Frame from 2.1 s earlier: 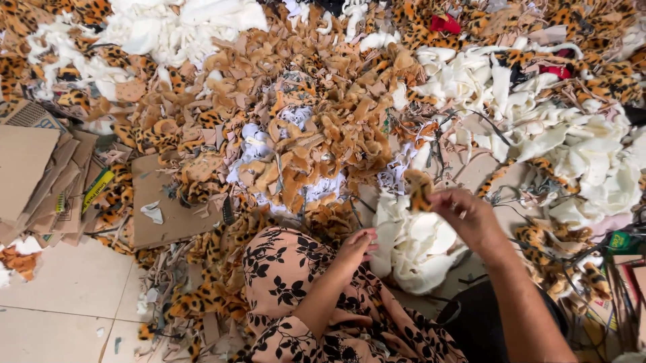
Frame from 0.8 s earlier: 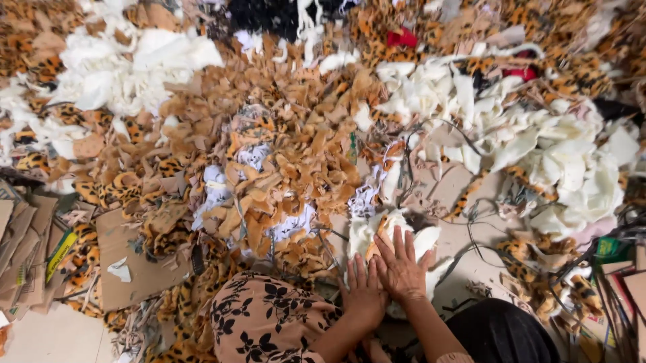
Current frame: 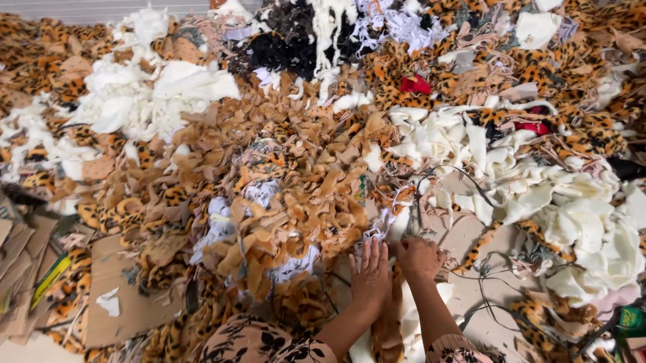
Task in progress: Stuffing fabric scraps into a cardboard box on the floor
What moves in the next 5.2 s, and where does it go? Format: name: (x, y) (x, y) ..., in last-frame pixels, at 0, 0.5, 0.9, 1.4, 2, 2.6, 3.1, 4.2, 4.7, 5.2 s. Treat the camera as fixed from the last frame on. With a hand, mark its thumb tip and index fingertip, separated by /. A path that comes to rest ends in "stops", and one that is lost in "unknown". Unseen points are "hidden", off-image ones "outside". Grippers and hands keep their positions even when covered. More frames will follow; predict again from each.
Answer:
white fabric strip: (400, 224) (387, 254) (338, 313) (398, 297) (393, 273) (396, 266) (396, 266) hidden hidden hidden
bunch of lavender and orange scraps: (382, 222) (382, 222) (382, 222) (382, 222) (382, 222) (382, 222) (382, 222) (385, 227) (384, 259) (379, 255)
left hand: (385, 271)/(384, 244) (366, 271)/(368, 246) (331, 340)/(337, 321) (368, 309)/(376, 296) (368, 275)/(362, 255) (393, 285)/(383, 261) (392, 286)/(383, 262) (373, 257)/(366, 240) (362, 256)/(373, 248) (361, 246)/(367, 237)
right hand: (394, 242)/(400, 247) (370, 266)/(370, 268) (343, 296)/(342, 283) (423, 303)/(429, 292) (419, 286)/(422, 274) (390, 292)/(394, 267) (391, 294)/(394, 268) (386, 234)/(378, 232) (396, 256)/(391, 247) (361, 279)/(351, 265)

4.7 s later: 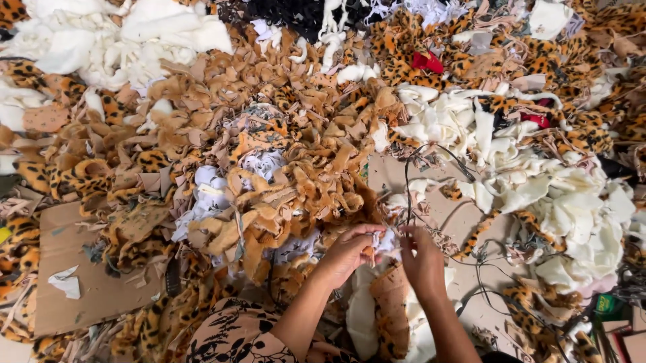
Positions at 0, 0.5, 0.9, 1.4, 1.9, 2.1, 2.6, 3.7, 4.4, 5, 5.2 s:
bunch of lavender and orange scraps: (385, 243) (375, 236) (373, 244) (384, 251) (421, 333) (424, 308) stops
small white fleece piece: hidden hidden hidden (389, 173) (389, 173) (389, 173) (389, 173) (389, 173) (387, 180) (444, 267) (386, 306)
left hand: (374, 240)/(386, 231) (374, 229)/(376, 220) (373, 239)/(376, 231) (381, 242)/(390, 245) (400, 300)/(403, 282) (383, 283)/(386, 272) (364, 259)/(366, 249) (405, 260)/(406, 238) (388, 226)/(380, 211) (379, 267)/(384, 256) (373, 283)/(376, 271)
right hand: (406, 241)/(402, 231) (372, 264)/(362, 248) (393, 222)/(389, 199) (395, 233)/(382, 237) (433, 310)/(440, 290) (424, 326)/(441, 298) (415, 308)/(435, 277) (408, 274)/(406, 255) (396, 197)/(401, 189) (442, 289)/(444, 279) (419, 330)/(402, 319)

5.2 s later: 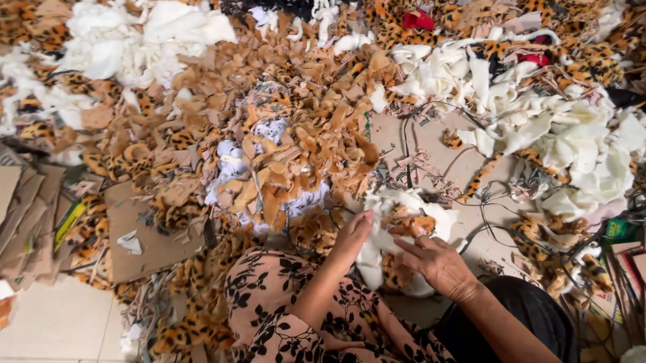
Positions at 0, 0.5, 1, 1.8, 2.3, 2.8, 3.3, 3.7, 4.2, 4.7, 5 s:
small white fleece piece: (384, 240) (399, 248) (399, 255) stops
left hand: (369, 219)/(374, 213) (378, 253)/(381, 236) (390, 251)/(384, 225) (388, 255)/(378, 225) (386, 253)/(374, 224) (376, 243)/(363, 220) (376, 241)/(367, 226) (374, 243)/(364, 218) (401, 251)/(396, 225) (422, 252)/(419, 220) (562, 346)/(587, 308)
right hand: (416, 259)/(398, 248) (415, 267)/(407, 255) (396, 233)/(404, 213) (448, 242)/(465, 224) (453, 235)/(469, 222) (444, 234)/(460, 219) (448, 235)/(464, 218) (451, 222)/(460, 214) (406, 228)/(416, 212) (431, 232)/(442, 213) (564, 348)/(600, 329)

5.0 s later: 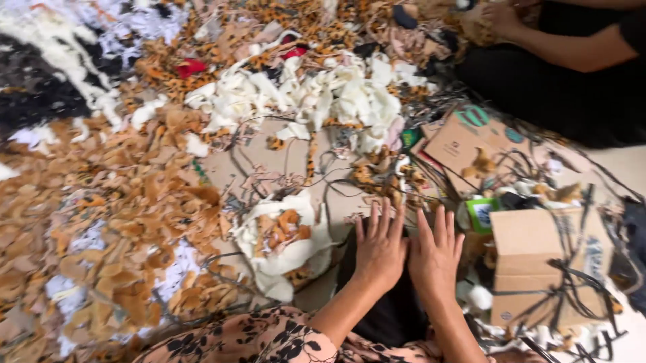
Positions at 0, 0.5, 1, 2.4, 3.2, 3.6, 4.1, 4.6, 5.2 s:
left hand: (407, 242)/(403, 205) (428, 228)/(423, 197) (421, 197)/(426, 170) (335, 233)/(323, 210) (348, 205)/(339, 181) (360, 167)/(350, 142) (417, 182)/(403, 157) (398, 186)/(388, 164) (420, 191)/(417, 167)
right hand: (414, 240)/(419, 213) (426, 214)/(427, 195) (429, 162)/(436, 149) (421, 225)/(415, 225) (425, 243)/(422, 247) (433, 179)/(430, 169) (417, 195)/(417, 184) (436, 171)/(432, 163) (438, 200)/(444, 182)

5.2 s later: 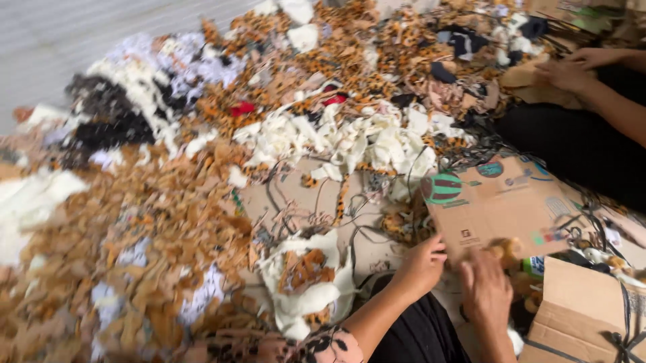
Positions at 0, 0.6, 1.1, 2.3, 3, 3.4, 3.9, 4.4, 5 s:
cardboard sheet with green logo: (493, 210) (490, 184) (486, 183) (305, 241) (312, 272) (312, 272) (307, 275) stops
left hand: (442, 258)/(441, 232) (388, 243)/(388, 221) (309, 261)/(315, 243) (257, 297)/(250, 271) (278, 314)/(278, 304) (283, 313)/(268, 286) (279, 306)/(260, 281) (267, 324)/(255, 302) (285, 312)/(273, 277)
right hand: (463, 268)/(471, 249) (486, 205)/(490, 211) (533, 217)/(542, 204) (340, 247)/(348, 217) (311, 306)/(298, 258) (317, 315)/(299, 270) (317, 316)/(298, 271) (313, 310)/(296, 269) (315, 311)/(291, 262)

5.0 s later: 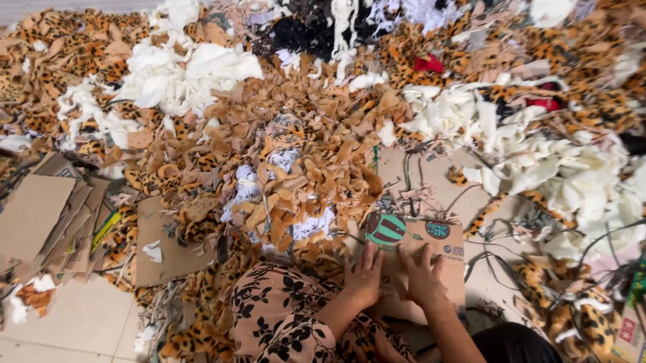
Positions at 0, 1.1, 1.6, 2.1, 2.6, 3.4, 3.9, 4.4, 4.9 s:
clump of cream fabric scraps: (596, 187) (596, 187) (596, 187) (596, 187) (596, 187) (596, 187) (579, 225) (589, 271) (589, 271)
pointed white fabric scrap: hidden hidden hidden hidden hidden hidden hidden outside (403, 303)
left hand: (378, 288)/(381, 250) (288, 273)/(276, 252) (288, 269)/(289, 258) (293, 266)/(294, 259) (339, 256)/(340, 238) (524, 205)/(542, 176) (517, 262)/(533, 226) (467, 281)/(464, 242) (395, 294)/(404, 288)
right hand: (398, 301)/(401, 245) (389, 281)/(402, 251) (383, 259)/(394, 240) (384, 258)/(395, 237) (346, 299)/(352, 270) (517, 202)/(550, 169) (547, 270)/(558, 239) outside (400, 347)/(393, 330)

